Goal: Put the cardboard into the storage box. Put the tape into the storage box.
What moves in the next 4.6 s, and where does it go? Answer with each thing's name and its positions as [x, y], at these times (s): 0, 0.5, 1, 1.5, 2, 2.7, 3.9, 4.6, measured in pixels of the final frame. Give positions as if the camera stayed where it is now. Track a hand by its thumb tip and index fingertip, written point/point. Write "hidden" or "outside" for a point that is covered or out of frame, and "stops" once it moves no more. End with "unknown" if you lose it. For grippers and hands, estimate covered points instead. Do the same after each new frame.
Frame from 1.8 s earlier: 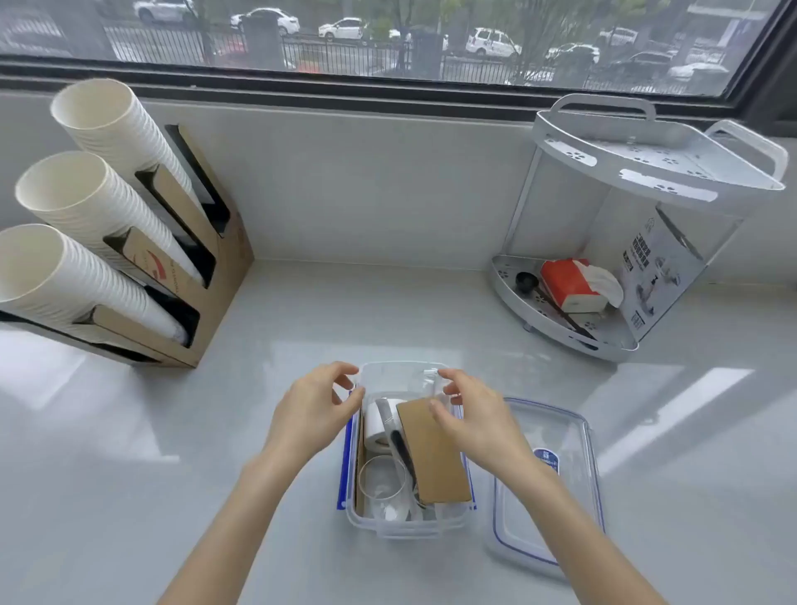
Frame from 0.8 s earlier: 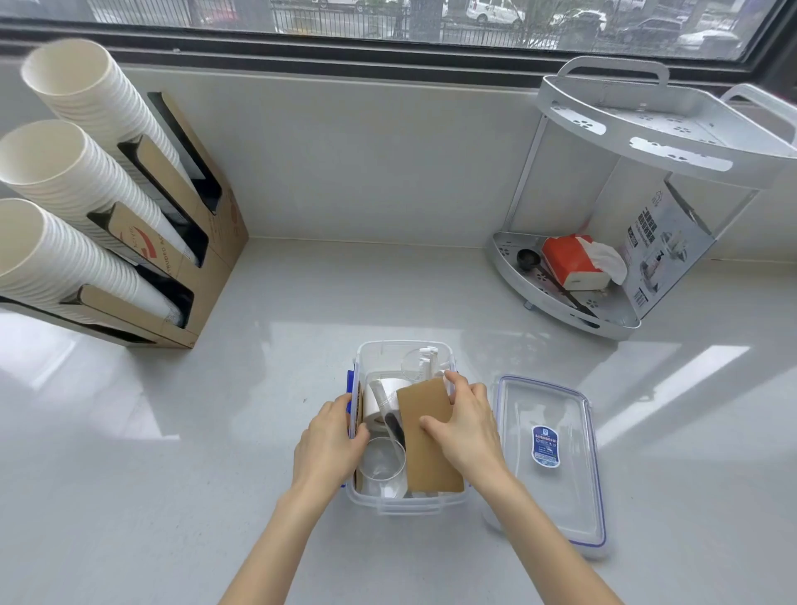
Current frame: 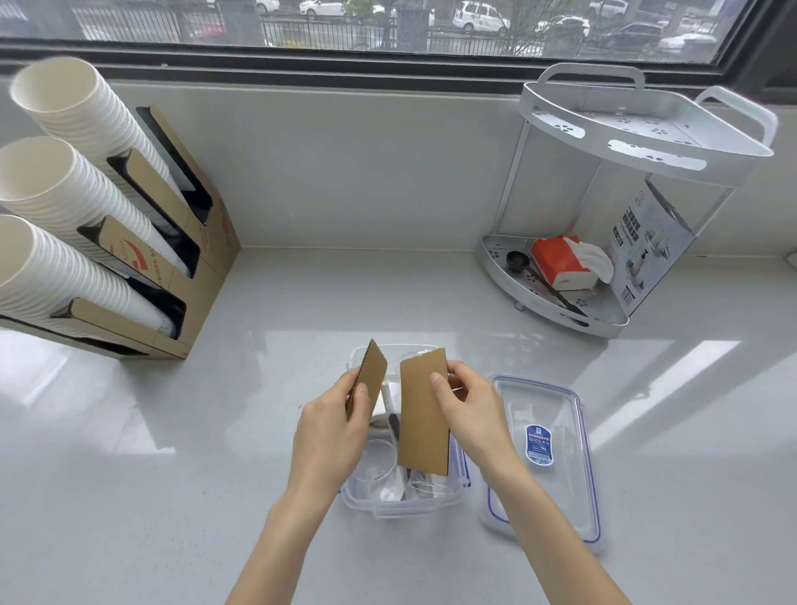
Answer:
brown cardboard sleeve: [423, 410] [395, 405] [356, 409] [352, 434] stops
brown cardboard sleeve: [369, 389] [390, 405] [353, 409] [349, 434] stops
white tape roll: [387, 402] [387, 402] [387, 402] [387, 402] [387, 402] [383, 401] [389, 393] [383, 386]
left hand: [357, 377]/[372, 367] [397, 390]/[401, 357] [363, 394]/[362, 357] [355, 416]/[355, 387] [357, 428]/[358, 407] [359, 422]/[351, 379] [373, 408]/[369, 371] [366, 378]/[363, 361]
right hand: [435, 370]/[423, 366] [391, 368]/[386, 353] [354, 378]/[353, 356] [346, 404]/[340, 394] [360, 413]/[353, 415] [376, 472]/[364, 445] [411, 405]/[399, 378] [423, 377]/[417, 370]

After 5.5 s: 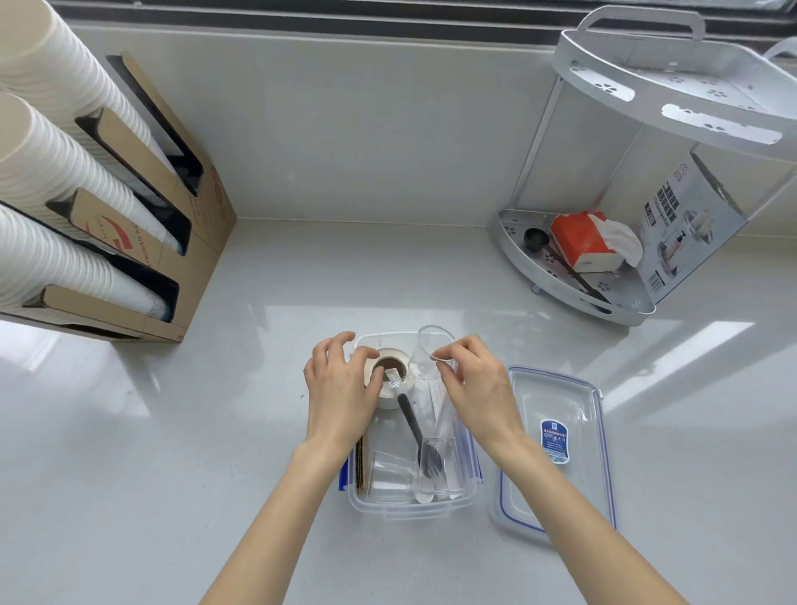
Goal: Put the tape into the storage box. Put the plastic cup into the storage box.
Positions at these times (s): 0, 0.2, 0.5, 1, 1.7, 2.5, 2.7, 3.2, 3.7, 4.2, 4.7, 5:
brown cardboard sleeve: [365, 445] [365, 445] [365, 445] [365, 445] [365, 445] [365, 445] [365, 445] [385, 404] [377, 452] stops
small clear plastic cup: [431, 351] [437, 355] [455, 373] [461, 376] [415, 390] [338, 391] [338, 395] [346, 392] [332, 387] [359, 389] [389, 419] [404, 416]
small clear plastic cup: [440, 464] [440, 464] [433, 449] [423, 426] [405, 405] [332, 409] [331, 413] [341, 410] [328, 405] [353, 406] [385, 432] [397, 430]
small clear plastic cup: [391, 476] [391, 476] [391, 476] [391, 476] [391, 476] [391, 476] [388, 470] [426, 409] [402, 466] [443, 394] [407, 400] [412, 405]
left hand: [380, 364]/[376, 350] [423, 409]/[419, 389] [458, 475]/[446, 410] [439, 438]/[410, 389] [395, 388]/[394, 369] [354, 411]/[329, 391] [352, 415]/[330, 398] [360, 411]/[339, 394] [351, 403]/[335, 388] [373, 413]/[356, 398] [411, 432]/[392, 414] [418, 429]/[416, 418]
right hand: [442, 358]/[434, 355] [451, 366]/[444, 364] [463, 385]/[452, 382] [483, 384]/[476, 384] [420, 424]/[406, 415] [388, 460]/[387, 417] [372, 482]/[365, 431] [420, 424]/[420, 371] [391, 475]/[376, 424] [426, 403]/[430, 367] [406, 404]/[413, 372] [405, 412]/[409, 369]

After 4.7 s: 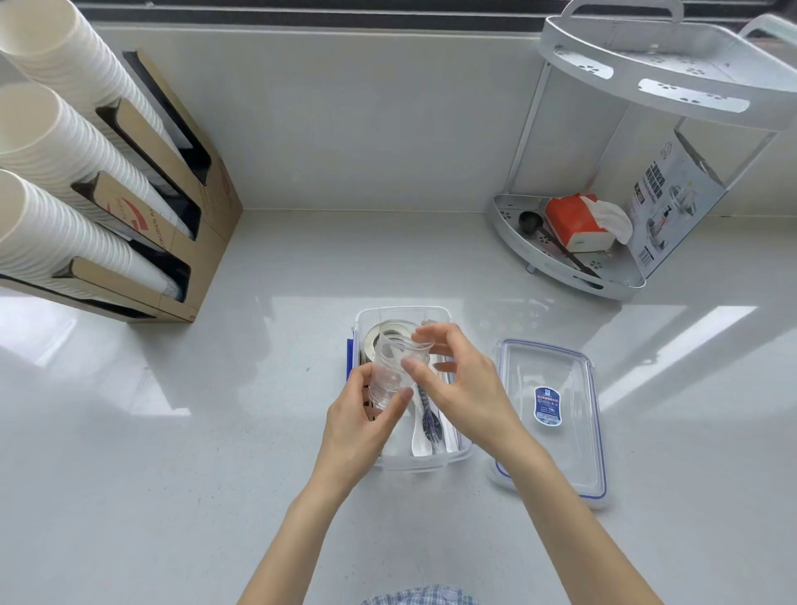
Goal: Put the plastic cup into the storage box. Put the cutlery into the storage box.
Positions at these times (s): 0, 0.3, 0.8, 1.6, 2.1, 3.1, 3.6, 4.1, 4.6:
small clear plastic cup: [387, 377] [401, 372] [400, 407] [395, 424] [397, 426] [401, 429] [401, 429] hidden hidden
small clear plastic cup: [384, 388] [395, 383] [399, 416] [395, 433] [397, 434] [400, 437] [400, 437] hidden hidden
small clear plastic cup: [402, 352] [408, 360] [401, 396] [395, 416] [398, 417] [403, 421] [403, 421] hidden hidden
bundle of white paper-wrapped straws: [434, 374] [434, 374] [434, 374] [434, 374] [434, 374] [472, 349] [462, 345] [456, 350] [461, 357]
black plastic fork: [428, 413] [428, 413] [428, 413] [428, 413] [428, 413] [444, 399] [427, 398] stops
white plastic spoon: [420, 432] [420, 432] [420, 432] [420, 432] [420, 432] [452, 425] hidden hidden hidden
left hand: [407, 385]/[391, 373] [414, 380]/[412, 374] [405, 405]/[400, 367] [383, 394]/[391, 378] [416, 375]/[404, 380] [452, 371]/[460, 376] [440, 362]/[457, 366] [447, 363]/[452, 370] [447, 378]/[449, 382]
right hand: [402, 357]/[408, 329] [402, 365]/[405, 329] [389, 391]/[407, 357] [400, 391]/[405, 381] [472, 369]/[465, 356] [463, 377]/[462, 364] stops

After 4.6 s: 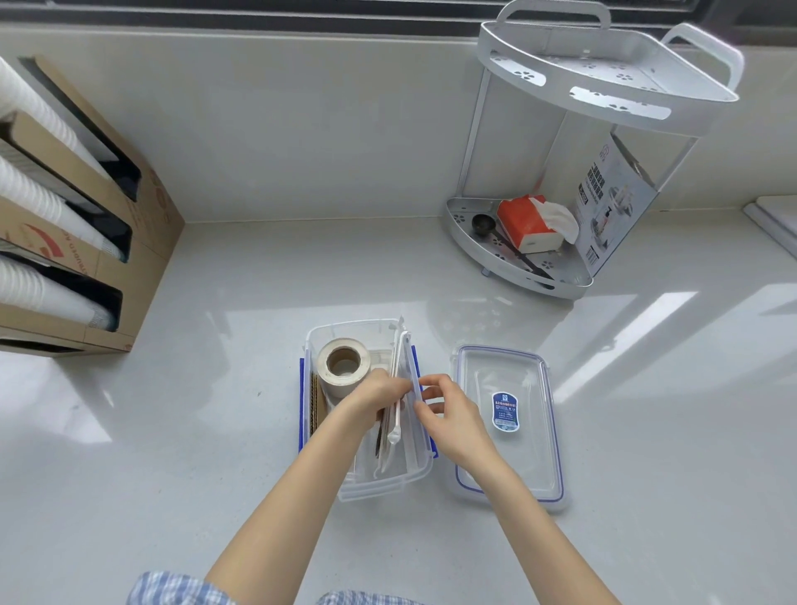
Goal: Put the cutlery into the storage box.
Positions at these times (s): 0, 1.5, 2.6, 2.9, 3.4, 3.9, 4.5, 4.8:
bundle of white paper-wrapped straws: [394, 393] [384, 407] [429, 393] [447, 383] [422, 376] [408, 406] [397, 400] [399, 410]
black plastic fork: [381, 425] hidden [379, 441] [381, 432] [342, 381] [349, 406] [358, 433] [357, 442]
white plastic spoon: hidden hidden [379, 474] [363, 478] hidden hidden [370, 445] [370, 453]
left hand: [405, 392]/[406, 397] [399, 390]/[406, 380] [408, 422]/[414, 413] [390, 438]/[405, 425] [362, 361]/[374, 382] [394, 400]/[397, 407] [364, 398]/[359, 411] [364, 402]/[357, 415]
right hand: [419, 397]/[417, 378] [409, 332]/[388, 336] [454, 320]/[431, 323] [482, 316]/[463, 316] [432, 315]/[421, 342] [397, 382]/[394, 393] [396, 367]/[404, 379] [401, 379]/[391, 372]

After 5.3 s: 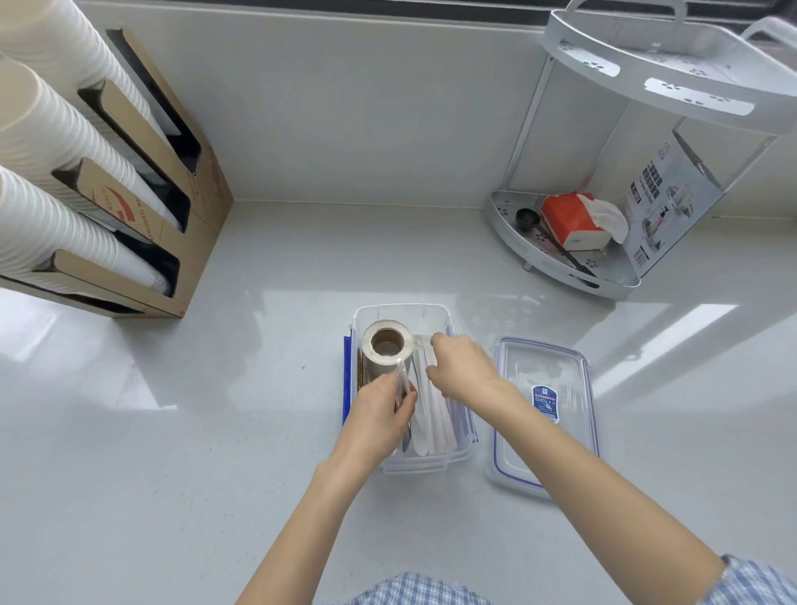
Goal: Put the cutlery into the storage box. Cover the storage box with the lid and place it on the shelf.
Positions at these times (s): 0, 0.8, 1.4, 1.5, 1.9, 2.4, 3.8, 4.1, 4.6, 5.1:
clear lid with blue seal and label: [543, 415] [543, 415] [543, 415] [543, 415] [543, 415] [543, 415] [560, 396] [511, 373] [419, 374] [412, 379]
left hand: [411, 382]/[405, 393] [424, 394]/[422, 376] [389, 390]/[395, 383] [388, 390]/[392, 383] [391, 392]/[394, 380] [431, 374]/[436, 364] [529, 399]/[501, 361] [462, 378]/[446, 339] [370, 389]/[358, 357] [364, 391]/[355, 362]
right hand: [442, 362]/[438, 354] [409, 378]/[404, 365] [425, 365]/[430, 376] [427, 370]/[426, 379] [427, 376]/[421, 362] [494, 356]/[486, 343] [606, 399]/[599, 394] [558, 379]/[552, 378] [473, 373]/[469, 366] [460, 376]/[463, 354]

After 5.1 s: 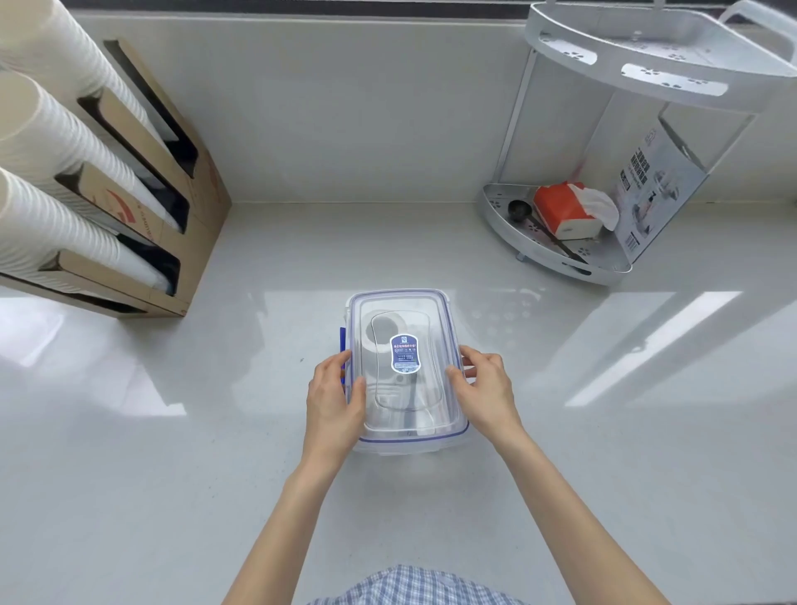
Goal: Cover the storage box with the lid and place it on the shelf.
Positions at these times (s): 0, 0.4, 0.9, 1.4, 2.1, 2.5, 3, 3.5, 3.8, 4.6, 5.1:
clear lid with blue seal and label: [405, 365] [403, 363] [403, 363] [402, 363] [402, 363] [402, 363] [402, 362] [402, 362] [407, 357] [539, 159] outside
clear storage box with blue latches: [405, 377] [405, 377] [405, 377] [403, 375] [402, 375] [402, 375] [402, 375] [403, 374] [407, 371] [535, 193] [716, 8]
left hand: [359, 378]/[350, 351] [357, 377]/[346, 350] [358, 373]/[346, 350] [355, 371]/[347, 349] [359, 373]/[329, 368] [358, 372]/[346, 361] [354, 370]/[358, 357] [359, 373]/[354, 363] [363, 367]/[360, 356] [456, 176]/[464, 174] outside
right hand: [452, 362]/[455, 341] [453, 359]/[454, 351] [445, 360]/[464, 352] [445, 361]/[457, 349] [448, 359]/[456, 351] [448, 359]/[455, 351] [448, 358]/[457, 352] [446, 362]/[465, 355] [447, 362]/[450, 357] [602, 171]/[597, 162] outside

